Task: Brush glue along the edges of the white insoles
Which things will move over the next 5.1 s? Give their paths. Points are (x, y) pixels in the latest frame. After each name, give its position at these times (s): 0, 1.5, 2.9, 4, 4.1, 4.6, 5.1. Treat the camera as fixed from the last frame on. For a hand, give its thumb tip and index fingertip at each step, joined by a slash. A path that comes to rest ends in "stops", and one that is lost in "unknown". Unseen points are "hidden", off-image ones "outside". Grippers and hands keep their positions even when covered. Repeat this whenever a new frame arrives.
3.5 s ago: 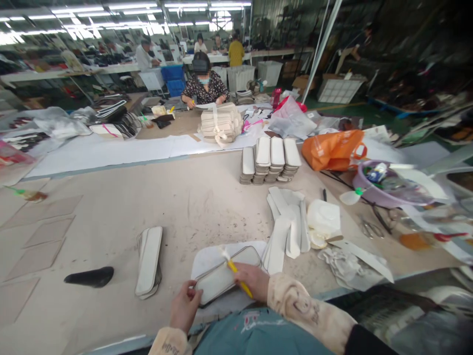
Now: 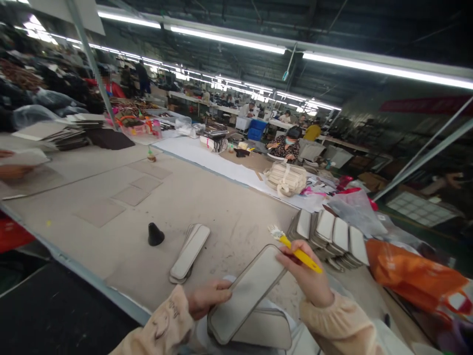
yellow glue brush: (297, 252) (294, 302) (296, 338) (295, 337) (292, 336) (254, 336) (295, 344)
white insole with gray rim: (248, 293) (193, 249) stops
gray-rimmed insole base: (260, 328) (260, 328) (255, 321) (255, 319) (255, 320) (261, 320) (256, 323)
right hand: (280, 256)/(292, 251) (285, 299)/(286, 299) (288, 329)/(284, 336) (290, 327)/(286, 337) (287, 329)/(283, 335) (248, 332)/(244, 343) (289, 336)/(282, 340)

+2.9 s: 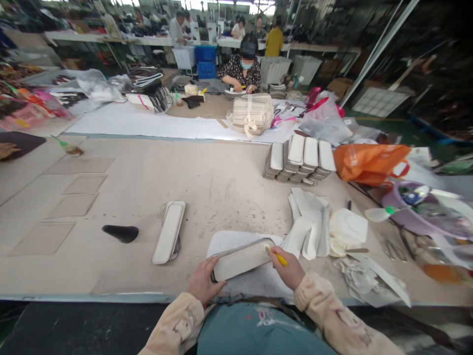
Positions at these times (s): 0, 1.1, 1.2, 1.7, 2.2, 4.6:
yellow glue brush: (278, 256) (277, 257) (275, 256) (242, 272) (277, 261) (369, 264)
gray-rimmed insole base: (242, 260) (243, 258) (243, 259) (249, 256) (245, 260) (285, 250)
left hand: (221, 282)/(218, 259) (221, 280)/(218, 259) (222, 281)/(219, 259) (225, 281)/(221, 261) (224, 280)/(221, 260) (277, 266)/(263, 243)
right hand: (270, 254)/(269, 259) (272, 252)/(270, 259) (269, 254)/(268, 258) (236, 273)/(235, 281) (271, 259)/(267, 263) (359, 260)/(358, 266)

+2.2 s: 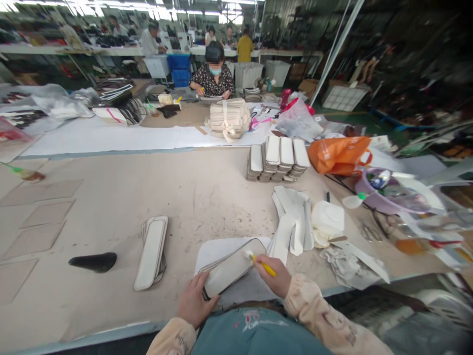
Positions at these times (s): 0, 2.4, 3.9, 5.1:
yellow glue brush: (263, 265) (341, 255) (263, 242) hidden
gray-rimmed insole base: (234, 268) (267, 253) (235, 267) (233, 268)
thin white insole liner: hidden (306, 276) (235, 266) (232, 268)
left hand: (213, 294)/(209, 273) (258, 273)/(246, 249) (210, 284)/(204, 279) (213, 281)/(205, 276)
right hand: (256, 264)/(254, 269) (331, 253)/(332, 258) (257, 246)/(258, 244) unknown

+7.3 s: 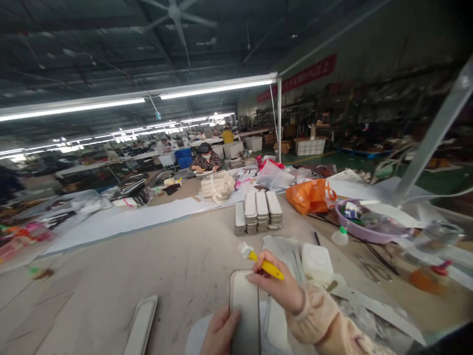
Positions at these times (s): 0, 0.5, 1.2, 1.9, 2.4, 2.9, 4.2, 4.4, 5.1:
yellow glue brush: (264, 264) (271, 262) (274, 260) (277, 247) (276, 249) (270, 251) (268, 253) (267, 253) (258, 253)
gray-rimmed insole base: (245, 316) (256, 320) (261, 320) (258, 307) (258, 318) (258, 326) (249, 318) (248, 319) (239, 325)
thin white insole liner: (245, 314) (256, 319) (261, 319) (258, 306) (258, 317) (258, 325) (249, 317) (248, 317) (239, 324)
left hand: (240, 309)/(246, 310) (250, 307)/(260, 301) (255, 303)/(263, 302) (255, 345)/(262, 326) (253, 352)/(264, 339) (253, 333)/(265, 335) outside/(257, 350) outside/(256, 354) outside
right hand: (248, 279)/(258, 271) (256, 276)/(267, 266) (261, 269)/(270, 264) (264, 251)/(275, 248) (263, 256)/(273, 252) (256, 259)/(267, 254) (255, 258)/(265, 253) (254, 259)/(265, 254) (245, 262)/(255, 256)

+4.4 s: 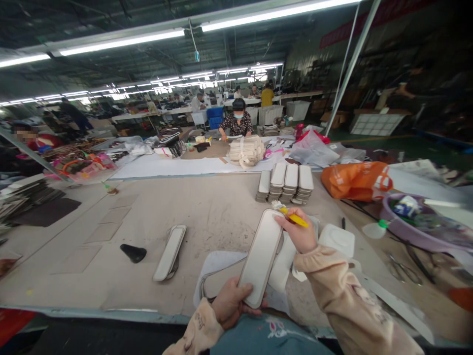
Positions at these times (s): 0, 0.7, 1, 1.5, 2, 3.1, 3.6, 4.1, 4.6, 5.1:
yellow glue brush: (292, 216) (283, 213) (277, 216) (244, 218) (251, 232) (362, 280) (340, 267) (348, 283) (268, 271) (222, 275)
gray-rimmed insole base: (261, 258) (252, 260) (246, 260) (220, 261) (168, 257) (169, 252) stops
thin white insole liner: (261, 257) (252, 259) (246, 260) (220, 261) (168, 257) (169, 252) stops
left hand: (255, 285)/(261, 283) (246, 283)/(250, 283) (236, 287)/(244, 283) (216, 255)/(226, 262) (166, 249)/(169, 253) unknown
right hand: (277, 217)/(288, 217) (268, 217)/(279, 215) (263, 217)/(274, 218) (232, 222)/(242, 219) (242, 236)/(250, 232) (351, 270)/(348, 275) (334, 262)/(330, 263) (340, 281)/(337, 277) (268, 265)/(264, 271) (218, 273)/(218, 279)

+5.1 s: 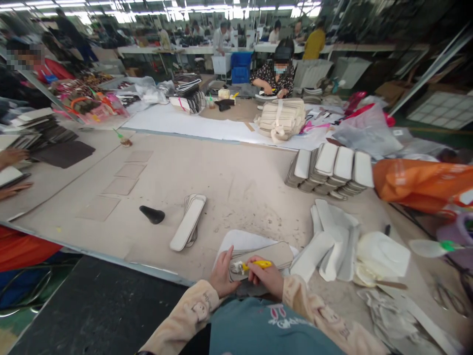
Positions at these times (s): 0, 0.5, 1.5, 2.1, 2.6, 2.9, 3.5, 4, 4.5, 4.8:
yellow glue brush: (253, 265) (299, 257) (293, 262) (301, 255) (366, 258) (329, 236) (346, 248) (407, 278) (338, 261) (318, 249)
thin white insole liner: (332, 257) (332, 257) (332, 257) (332, 257) (332, 257) (330, 258) (335, 260) (326, 265) (281, 263) (265, 259)
right hand: (248, 263)/(247, 267) (292, 252)/(289, 255) (286, 258)/(283, 261) (295, 251)/(291, 254) (356, 257)/(349, 251) (333, 243)/(325, 238) (340, 248)/(336, 245) (368, 283)/(401, 279) (319, 273)/(335, 262) (302, 253)/(313, 247)

